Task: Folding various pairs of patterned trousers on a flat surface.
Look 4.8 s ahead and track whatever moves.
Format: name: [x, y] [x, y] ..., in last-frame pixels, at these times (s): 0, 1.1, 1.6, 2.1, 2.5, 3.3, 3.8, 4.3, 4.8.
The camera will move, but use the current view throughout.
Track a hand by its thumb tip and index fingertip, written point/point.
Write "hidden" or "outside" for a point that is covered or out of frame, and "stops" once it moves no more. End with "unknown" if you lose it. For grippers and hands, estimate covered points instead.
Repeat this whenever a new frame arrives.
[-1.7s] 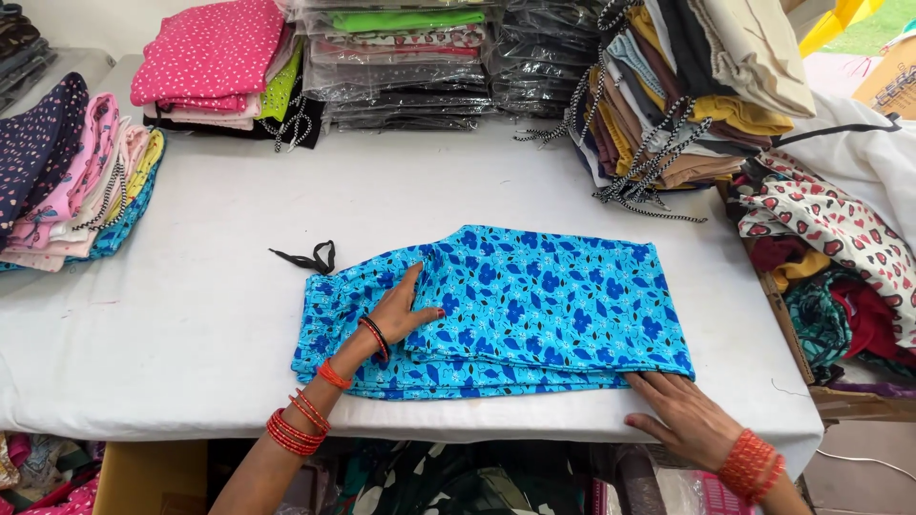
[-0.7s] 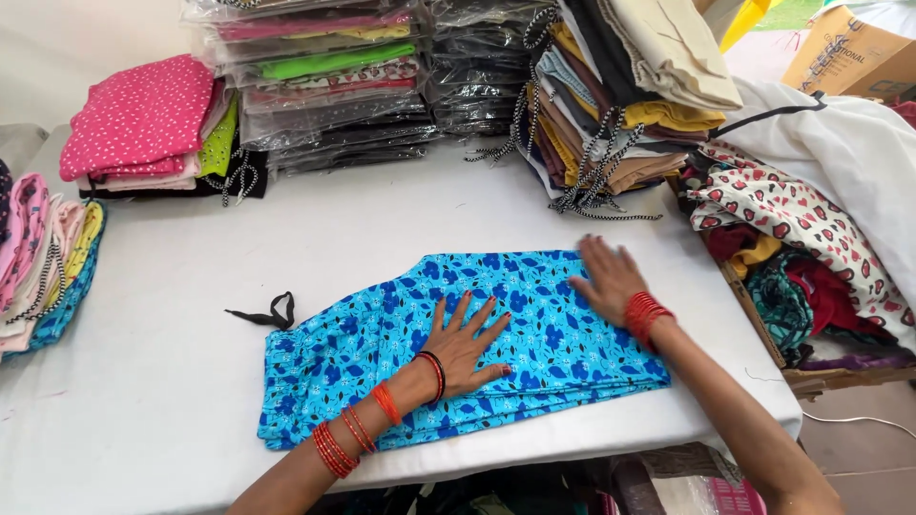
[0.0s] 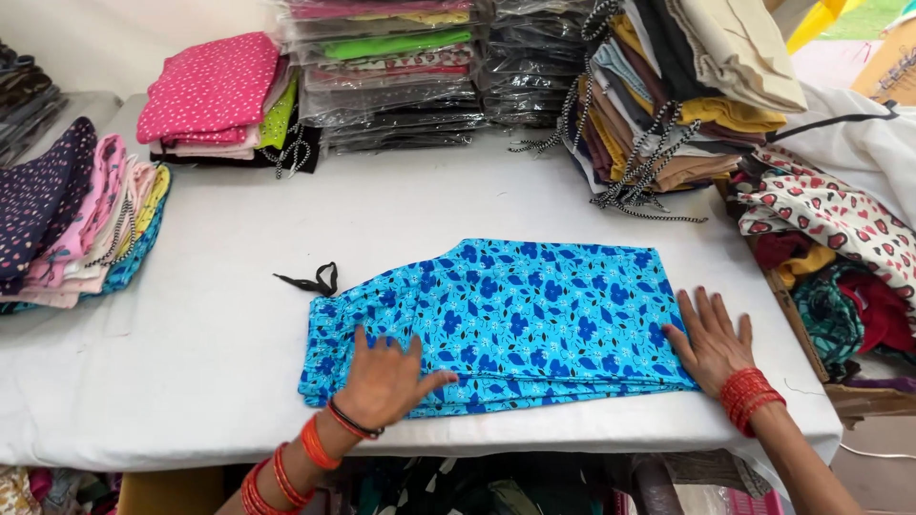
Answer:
light blue floral trousers: [498, 325] [498, 325] [491, 325] [473, 337] [387, 356] [387, 333] [362, 343] stops
left hand: [455, 380]/[412, 342] [436, 313]/[411, 264] [459, 283]/[470, 261] [483, 307]/[497, 292] [454, 382]/[480, 343] [461, 416]/[485, 388] [416, 408]/[432, 396] [359, 315]/[334, 283] [300, 304]/[274, 279]
right hand: [667, 332]/[681, 291] [649, 332]/[686, 296] [649, 311]/[667, 307] [636, 283]/[625, 262] [444, 257]/[459, 218] [327, 335]/[339, 300] [369, 312]/[353, 291] [427, 402]/[411, 349] [461, 406]/[451, 371]

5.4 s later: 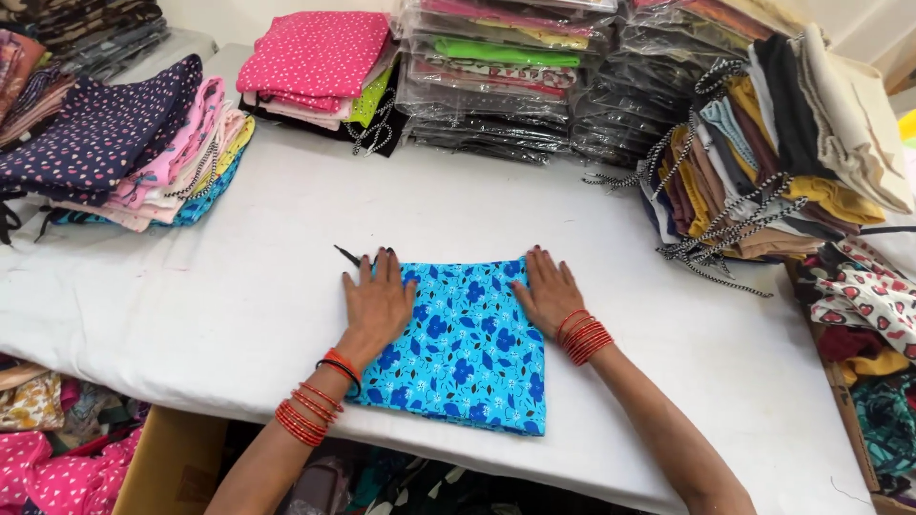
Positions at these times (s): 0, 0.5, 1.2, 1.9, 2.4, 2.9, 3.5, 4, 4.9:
light blue floral trousers: [454, 343] [454, 343] [454, 343] [454, 343] [454, 343] [454, 343] [454, 343] [454, 343] [481, 360]
left hand: [412, 282]/[389, 253] [401, 277]/[391, 241] [396, 332]/[380, 290] [380, 333]/[369, 294] [380, 332]/[369, 295] [382, 331]/[370, 293] [368, 325]/[344, 286] [318, 321]/[331, 295] [402, 315]/[371, 293]
right hand: [512, 283]/[529, 250] [540, 320]/[556, 279] [492, 454]/[471, 400] [433, 386]/[420, 330] [484, 269]/[486, 237] [540, 288]/[553, 250] [380, 332]/[386, 278] [371, 441]/[346, 387] outside

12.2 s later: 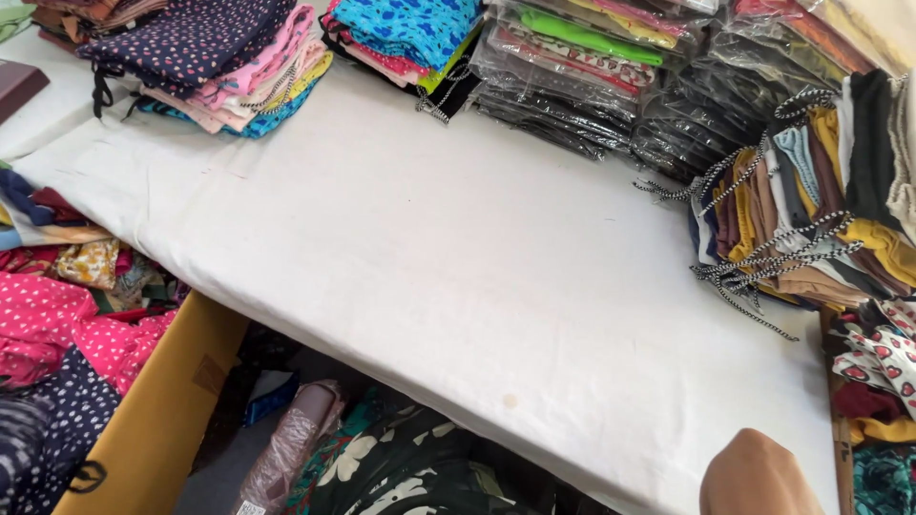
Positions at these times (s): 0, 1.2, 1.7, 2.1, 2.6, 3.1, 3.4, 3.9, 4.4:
navy white-dotted trousers: hidden [413, 325] [448, 315] [613, 291] [556, 297] [592, 295] [639, 319] [577, 295] [568, 289]

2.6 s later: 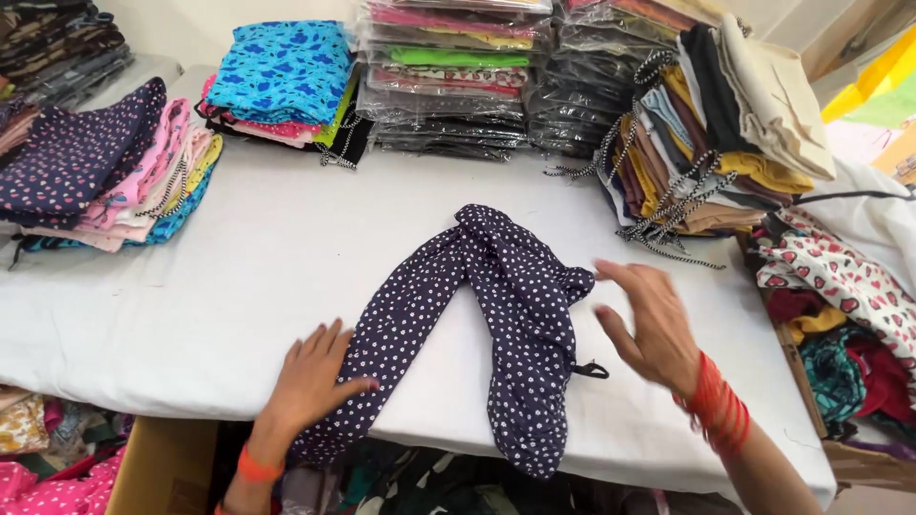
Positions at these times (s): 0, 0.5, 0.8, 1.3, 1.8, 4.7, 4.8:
navy white-dotted trousers: [479, 279] [510, 267] [548, 275] [504, 272] [483, 268] [451, 269] [452, 268]
left hand: [375, 382]/[348, 325] [302, 311]/[289, 299] [155, 115]/[134, 108] [365, 270]/[384, 232] [506, 290]/[530, 242] unknown
right hand: [600, 313]/[602, 267] [647, 270]/[639, 257] [835, 212]/[806, 213] [662, 233]/[655, 216] [626, 214]/[618, 174] [565, 272]/[557, 284] [569, 270]/[560, 282]

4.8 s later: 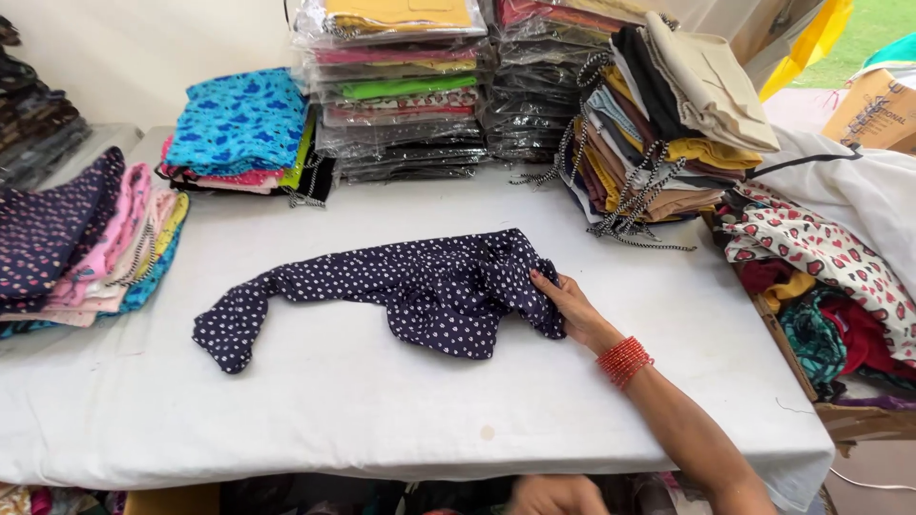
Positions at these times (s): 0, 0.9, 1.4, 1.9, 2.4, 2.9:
navy white-dotted trousers: [419, 286] [498, 138] [510, 106] [498, 164] [476, 186] [473, 214]
left hand: [582, 513]/outside [375, 55]/[416, 52] outside [387, 102]/[411, 52] [354, 155]/[401, 73] [373, 112]/[386, 116]
right hand: [532, 273]/[526, 286] outside outside outside outside/[666, 2] [616, 58]/[614, 70]

